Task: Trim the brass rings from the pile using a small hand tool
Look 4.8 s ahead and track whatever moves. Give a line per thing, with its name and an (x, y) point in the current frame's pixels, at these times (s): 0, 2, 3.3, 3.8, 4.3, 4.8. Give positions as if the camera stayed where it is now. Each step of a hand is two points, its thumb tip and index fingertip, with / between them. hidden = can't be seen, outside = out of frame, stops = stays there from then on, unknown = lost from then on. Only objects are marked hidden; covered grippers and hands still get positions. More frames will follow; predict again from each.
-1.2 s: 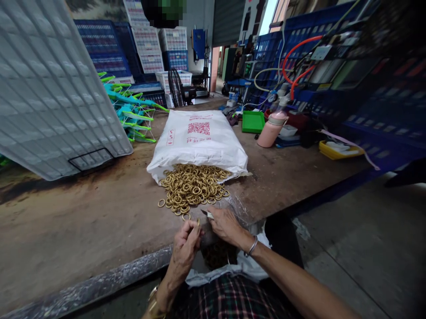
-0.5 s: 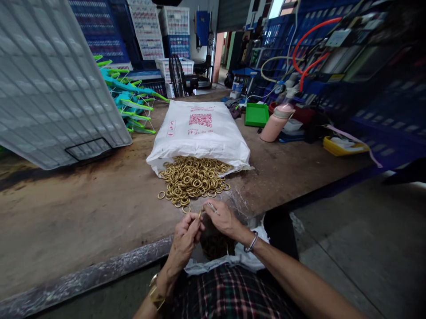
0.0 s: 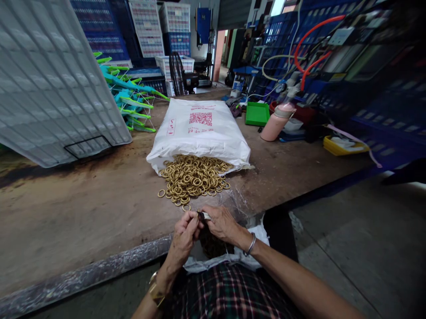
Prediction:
small trimming knife: (204, 215) (221, 197) (221, 205) (212, 217) (207, 218) (202, 208)
brass ring: hidden (210, 203) (213, 212) (208, 215) (203, 217) (196, 227)
left hand: (200, 215)/(200, 224) (212, 204)/(209, 213) (215, 213)/(213, 221) (207, 214)/(206, 221) (206, 217)/(203, 226) (196, 224)/(200, 233)
right hand: (209, 220)/(204, 221) (213, 200)/(214, 205) (213, 204)/(216, 213) (215, 220)/(208, 220) (215, 222)/(206, 218) (207, 208)/(199, 204)

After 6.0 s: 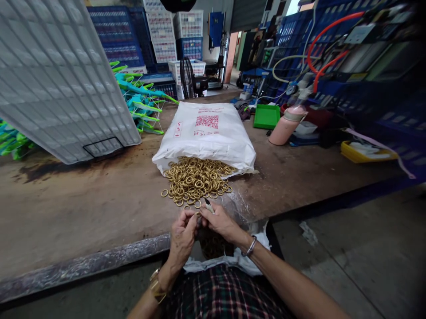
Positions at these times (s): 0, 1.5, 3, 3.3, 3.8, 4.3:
small trimming knife: (209, 206) (203, 217) (206, 203) (203, 209) (204, 208) (206, 211)
left hand: (199, 214)/(199, 218) (199, 222)/(199, 231) (199, 220)/(200, 218) (195, 213)/(195, 218) (196, 214)/(197, 223) (196, 215)/(195, 222)
right hand: (200, 208)/(203, 218) (207, 221)/(201, 219) (197, 212)/(197, 211) (196, 212)/(200, 218) (195, 210)/(199, 218) (200, 212)/(198, 216)

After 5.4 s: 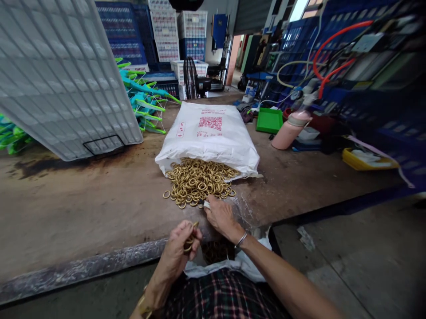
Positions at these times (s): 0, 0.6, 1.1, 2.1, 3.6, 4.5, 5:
small trimming knife: (206, 205) (208, 208) (208, 217) (208, 208) (206, 207) (215, 197) (221, 208)
brass ring: hidden (203, 212) (198, 217) (198, 218) (210, 247) hidden hidden
handful of brass rings: (188, 244) (184, 240) (190, 237) (192, 238) (198, 268) hidden hidden
left hand: (194, 224)/(195, 235) (187, 218)/(188, 225) (196, 213)/(197, 219) (199, 217)/(198, 224) (211, 245)/(210, 253) (208, 246)/(211, 248) (206, 218)/(200, 215)
right hand: (208, 206)/(208, 203) (210, 210)/(207, 208) (205, 218)/(202, 217) (201, 211)/(201, 217) (210, 209)/(205, 205) (207, 197)/(205, 200) (209, 211)/(207, 214)

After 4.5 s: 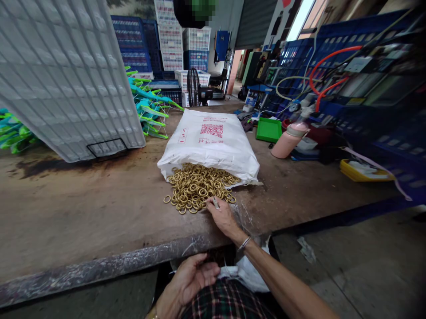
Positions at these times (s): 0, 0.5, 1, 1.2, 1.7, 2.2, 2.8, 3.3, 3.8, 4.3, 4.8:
small trimming knife: (216, 203) (222, 215) (215, 221) (215, 220) (208, 229) (203, 224) (204, 194) (209, 202) (210, 208) (206, 212) (207, 210)
brass ring: hidden (205, 221) (205, 223) (206, 226) (205, 225) (203, 228) (193, 233) hidden hidden hidden hidden
left hand: (208, 254)/(210, 256) (207, 224)/(200, 221) (208, 230)/(207, 229) (208, 226)/(208, 232) (207, 226)/(205, 233) (207, 229)/(203, 237) (192, 229)/(193, 229) (193, 214)/(192, 215) (196, 214)/(197, 219) (197, 218)/(197, 224) (197, 219)/(197, 227)
right hand: (208, 203)/(206, 206) (209, 218)/(207, 221) (205, 221)/(207, 228) (206, 220)/(209, 230) (213, 234)/(206, 234) (211, 229)/(206, 224) (205, 196)/(204, 191) (203, 201)/(201, 201) (199, 209)/(201, 212) (197, 213)/(200, 219) (201, 212)/(201, 220)

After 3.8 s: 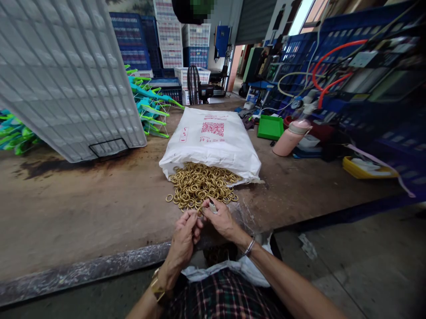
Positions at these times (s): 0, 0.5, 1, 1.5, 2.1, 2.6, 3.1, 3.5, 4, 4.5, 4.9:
small trimming knife: (212, 206) (208, 210) (209, 208) (203, 219) (209, 210) (207, 209) (210, 212) (208, 213) (203, 219) (206, 215) (209, 208)
brass ring: (200, 211) (199, 216) (200, 218) (198, 219) (196, 221) hidden hidden hidden hidden hidden hidden
brass ring: hidden hidden hidden hidden hidden hidden (201, 212) (200, 215) (198, 217) (202, 223) hidden
left hand: (198, 213)/(200, 217) (199, 216)/(199, 222) (199, 217)/(199, 225) (199, 215)/(198, 224) (196, 216)/(197, 224) (192, 216)/(191, 220) unknown
right hand: (201, 208)/(203, 211) (199, 212)/(202, 218) (203, 210)/(203, 218) (208, 223)/(204, 223) (212, 211)/(206, 205) (210, 212)/(206, 211) (202, 215)/(204, 222) (199, 212)/(205, 222) (207, 223)/(202, 225) (210, 219)/(205, 219) (208, 211)/(205, 203)

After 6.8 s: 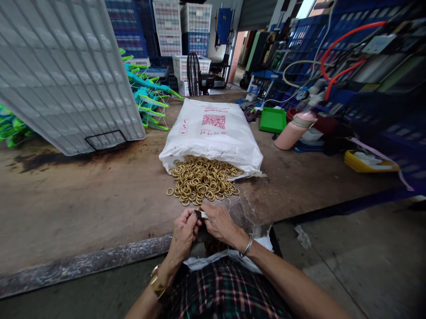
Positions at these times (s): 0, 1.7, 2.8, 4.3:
small trimming knife: (202, 214) hidden (212, 199) (204, 209)
left hand: (199, 210)/(198, 218) (196, 205)/(194, 205) (204, 206)/(203, 213) (201, 206)/(199, 212)

